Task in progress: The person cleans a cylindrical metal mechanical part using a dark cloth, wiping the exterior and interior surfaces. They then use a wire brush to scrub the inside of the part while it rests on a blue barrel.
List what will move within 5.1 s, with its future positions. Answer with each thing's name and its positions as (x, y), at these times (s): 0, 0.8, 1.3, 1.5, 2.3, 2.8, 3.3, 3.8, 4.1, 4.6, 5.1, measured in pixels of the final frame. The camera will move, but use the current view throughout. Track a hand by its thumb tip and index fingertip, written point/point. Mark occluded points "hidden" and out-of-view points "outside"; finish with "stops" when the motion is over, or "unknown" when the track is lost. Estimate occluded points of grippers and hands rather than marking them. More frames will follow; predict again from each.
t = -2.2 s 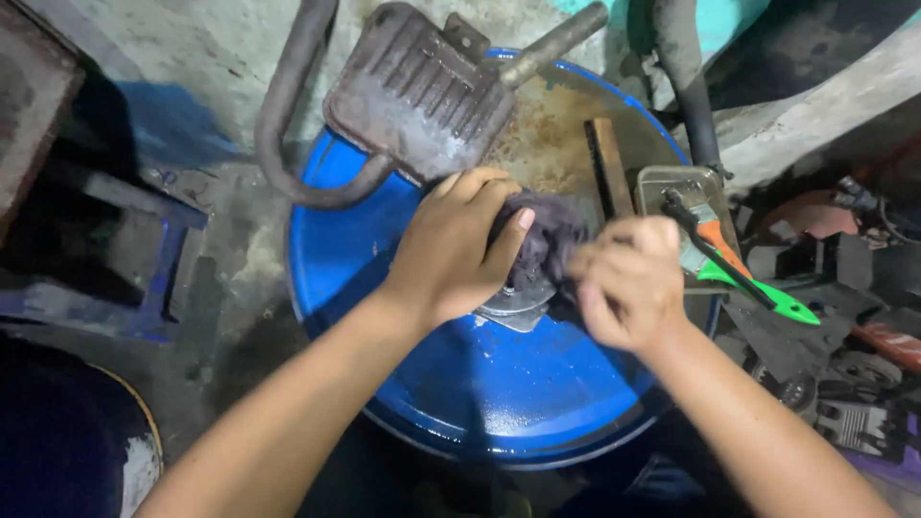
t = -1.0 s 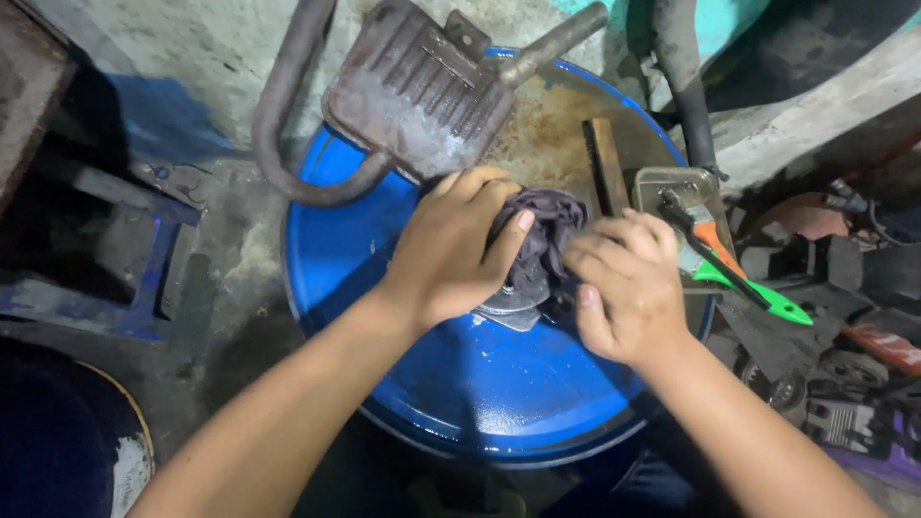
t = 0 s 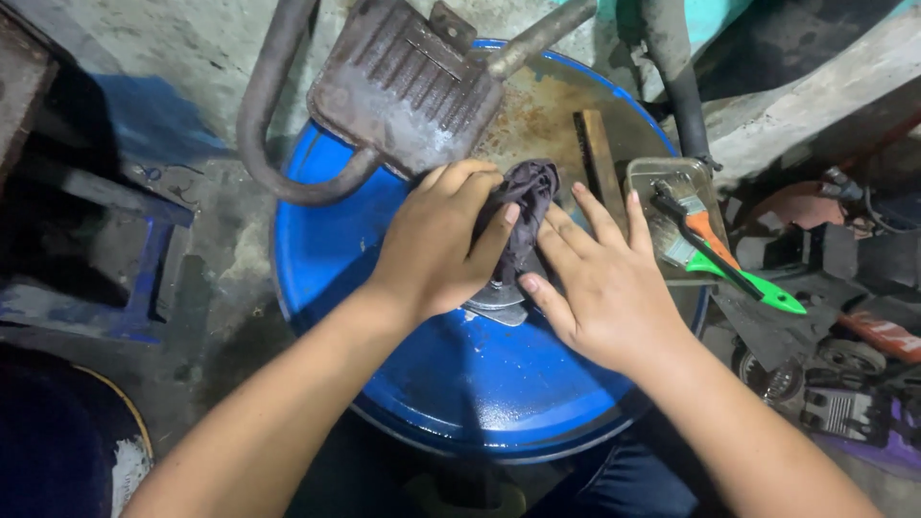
dark purple cloth rag: (527, 213) (528, 218) (533, 224) (530, 240) (529, 253) (529, 256) (541, 228) (534, 220) (532, 238) (533, 231) (513, 203)
left hand: (510, 209)/(501, 184) (510, 209)/(503, 183) (511, 210)/(502, 185) (510, 211)/(505, 186) (511, 212)/(504, 187) (512, 215)/(506, 187) (513, 214)/(506, 185) (512, 214)/(504, 184) (513, 213)/(506, 186) (513, 214)/(506, 183) (503, 198)/(501, 148)
right hand: (525, 280)/(531, 222) (504, 298)/(530, 209) (501, 331)/(555, 238) (485, 389)/(537, 278) (498, 409)/(517, 313) (518, 410)/(526, 314) (561, 336)/(569, 286) (543, 305)/(552, 234) (543, 345)/(542, 273) (538, 336)/(549, 254) (513, 258)/(526, 199)

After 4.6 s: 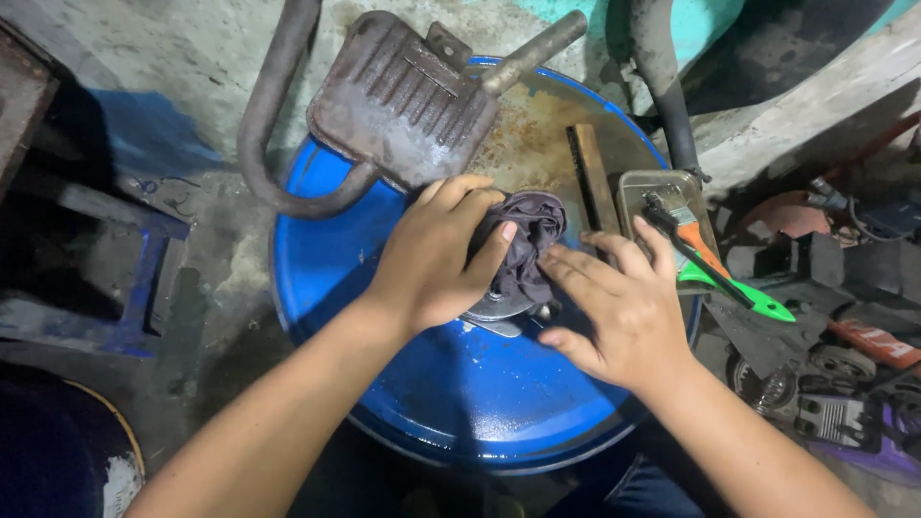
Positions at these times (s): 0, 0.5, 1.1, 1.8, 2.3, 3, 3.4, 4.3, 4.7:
dark purple cloth rag: (530, 245) (509, 217) (502, 207) (505, 233) (499, 241) (487, 257) (485, 276) (518, 271) (506, 272)
left hand: (509, 228)/(502, 198) (501, 213)/(498, 164) (498, 220)/(497, 170) (503, 214)/(465, 202) (492, 224)/(454, 218) (467, 315)/(441, 287) (494, 320)/(478, 312) (406, 253)/(423, 220) (446, 306)/(423, 210)
right hand: (535, 348)/(545, 267) (510, 271)/(521, 213) (509, 252)/(508, 205) (582, 260)/(549, 226) (555, 288)/(526, 232) (556, 300)/(526, 233) (522, 359)/(534, 299) (551, 297)/(590, 251) (599, 250)/(622, 247)

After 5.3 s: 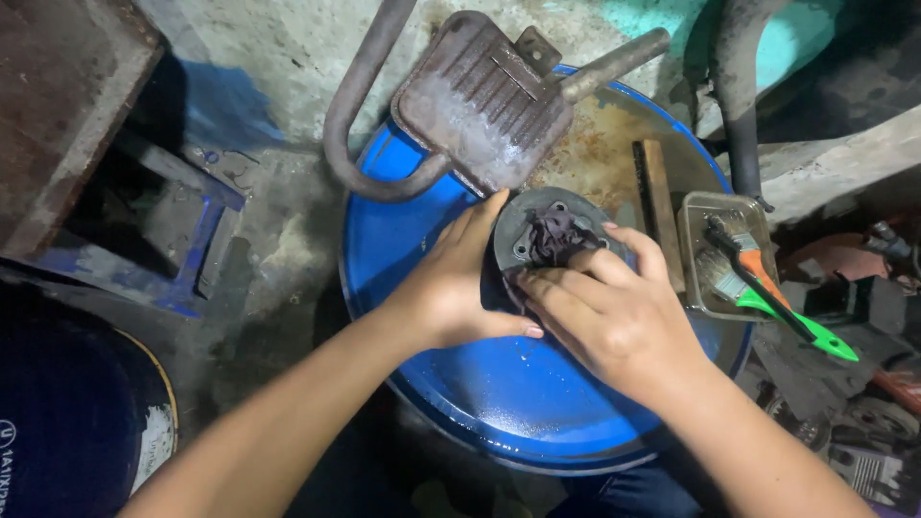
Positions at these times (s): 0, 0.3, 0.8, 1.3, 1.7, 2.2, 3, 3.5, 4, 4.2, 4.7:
dark purple cloth rag: (551, 245) (551, 241) (517, 230) (526, 272) (538, 276) (555, 237) (562, 239) (515, 281) (501, 281) (497, 294) (583, 259)
left hand: (539, 339)/(504, 188) (538, 325)/(515, 190) (529, 319)/(517, 194) (523, 323)/(512, 196) (503, 315)/(504, 202) (494, 312)/(498, 201) (479, 228)/(498, 214) (471, 218)/(502, 219) (469, 217)/(503, 213) (474, 219)/(509, 211) (492, 244)/(496, 190)
right hand: (533, 302)/(526, 279) (519, 308)/(512, 293) (484, 260)/(509, 238) (518, 277)/(504, 241) (518, 306)/(507, 289) (527, 311)/(531, 289) (523, 299)/(514, 289) (524, 223)/(531, 217) (516, 253)/(527, 243) (500, 297)/(509, 274) (624, 308)/(622, 299)

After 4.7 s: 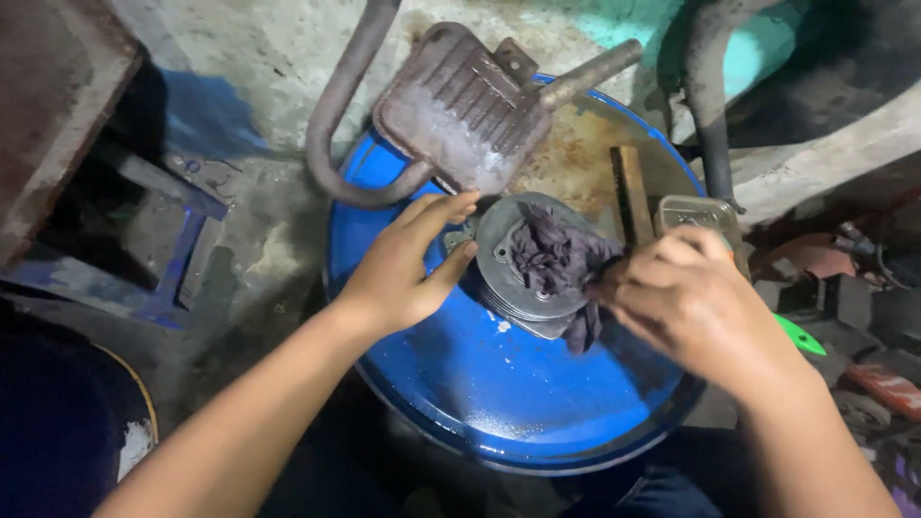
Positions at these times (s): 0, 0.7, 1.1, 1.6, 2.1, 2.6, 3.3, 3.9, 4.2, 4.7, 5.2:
dark purple cloth rag: (564, 262) (550, 242) (547, 239) (550, 240) (553, 242) (548, 243) (532, 244) (506, 228) (502, 236) (493, 239) (494, 231)
left hand: (475, 249)/(478, 196) (491, 257)/(506, 242) (491, 256)/(505, 243) (488, 260)/(506, 245) (488, 256)/(504, 248) (491, 252)/(507, 246) (526, 254)/(524, 179) (487, 224)/(485, 207) (462, 241)/(491, 232) (450, 228)/(480, 209) (450, 225)/(479, 208)
right hand: (604, 310)/(602, 301) (573, 215)/(571, 209) (568, 221)/(569, 216) (586, 231)/(578, 220) (599, 250)/(598, 256) (585, 232)/(580, 227) (535, 205)/(530, 204) (531, 247)/(507, 224) (522, 237)/(502, 240) (514, 242)/(515, 226) (501, 257)/(510, 242)

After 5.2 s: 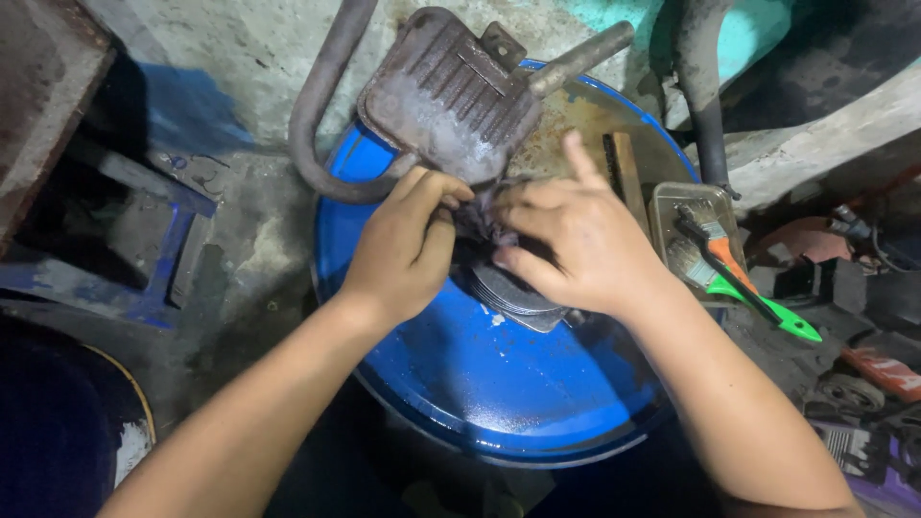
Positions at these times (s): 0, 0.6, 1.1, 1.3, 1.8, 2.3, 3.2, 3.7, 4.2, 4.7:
dark purple cloth rag: (485, 223) (492, 220) (486, 228) (494, 220) (489, 226) (493, 220) (492, 233) (490, 236) (496, 228) (496, 255)
left hand: (440, 218)/(469, 200) (444, 217)/(474, 203) (447, 223)/(474, 209) (448, 224)/(476, 207) (450, 230)/(478, 210) (455, 228)/(480, 212) (459, 221)/(480, 207) (465, 218)/(483, 199) (479, 214)/(484, 198) (476, 217)/(482, 197)
right hand: (493, 251)/(503, 235) (506, 231)/(513, 195) (503, 262)/(496, 245) (508, 234)/(517, 196) (505, 256)/(508, 245) (512, 253)/(500, 243) (498, 275)/(508, 253) (506, 254)/(494, 237) (506, 244)/(515, 201) (498, 285)/(495, 268)

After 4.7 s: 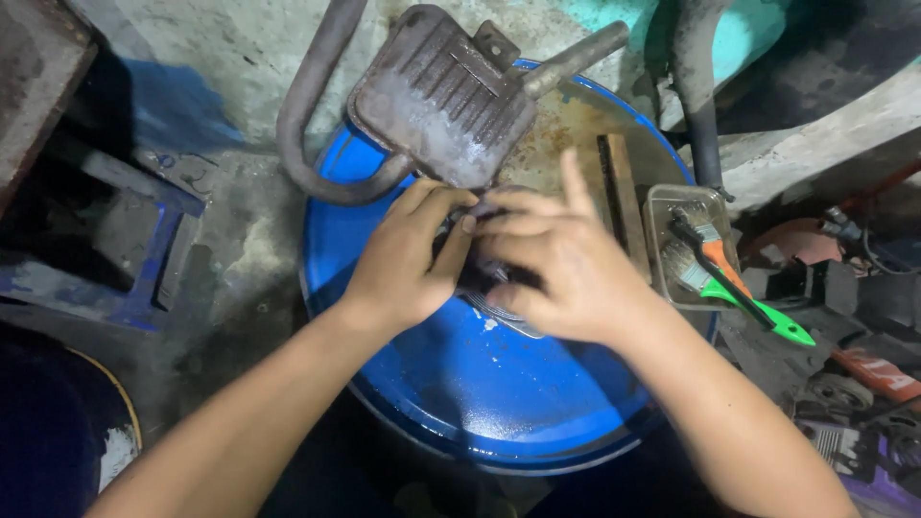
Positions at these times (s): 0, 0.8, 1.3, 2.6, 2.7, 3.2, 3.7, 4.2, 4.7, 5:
dark purple cloth rag: (488, 259) (483, 246) (497, 252) (479, 288) (484, 297) (523, 285) (590, 292) (598, 292) (540, 234) (502, 241)
left hand: (467, 220)/(473, 199) (470, 220)/(477, 199) (471, 225)/(477, 203) (464, 224)/(482, 204) (462, 226)/(483, 209) (470, 241)/(482, 215) (478, 258)/(482, 219) (459, 260)/(467, 251) (417, 196)/(446, 192) (446, 212)/(470, 201)
right hand: (489, 290)/(486, 272) (492, 260)/(477, 253) (514, 234)/(490, 241) (488, 353)/(487, 273) (478, 357)/(488, 285) (528, 368)/(550, 335) (681, 279)/(681, 264) (696, 260)/(699, 257) (525, 258)/(532, 232) (490, 281)/(495, 271)

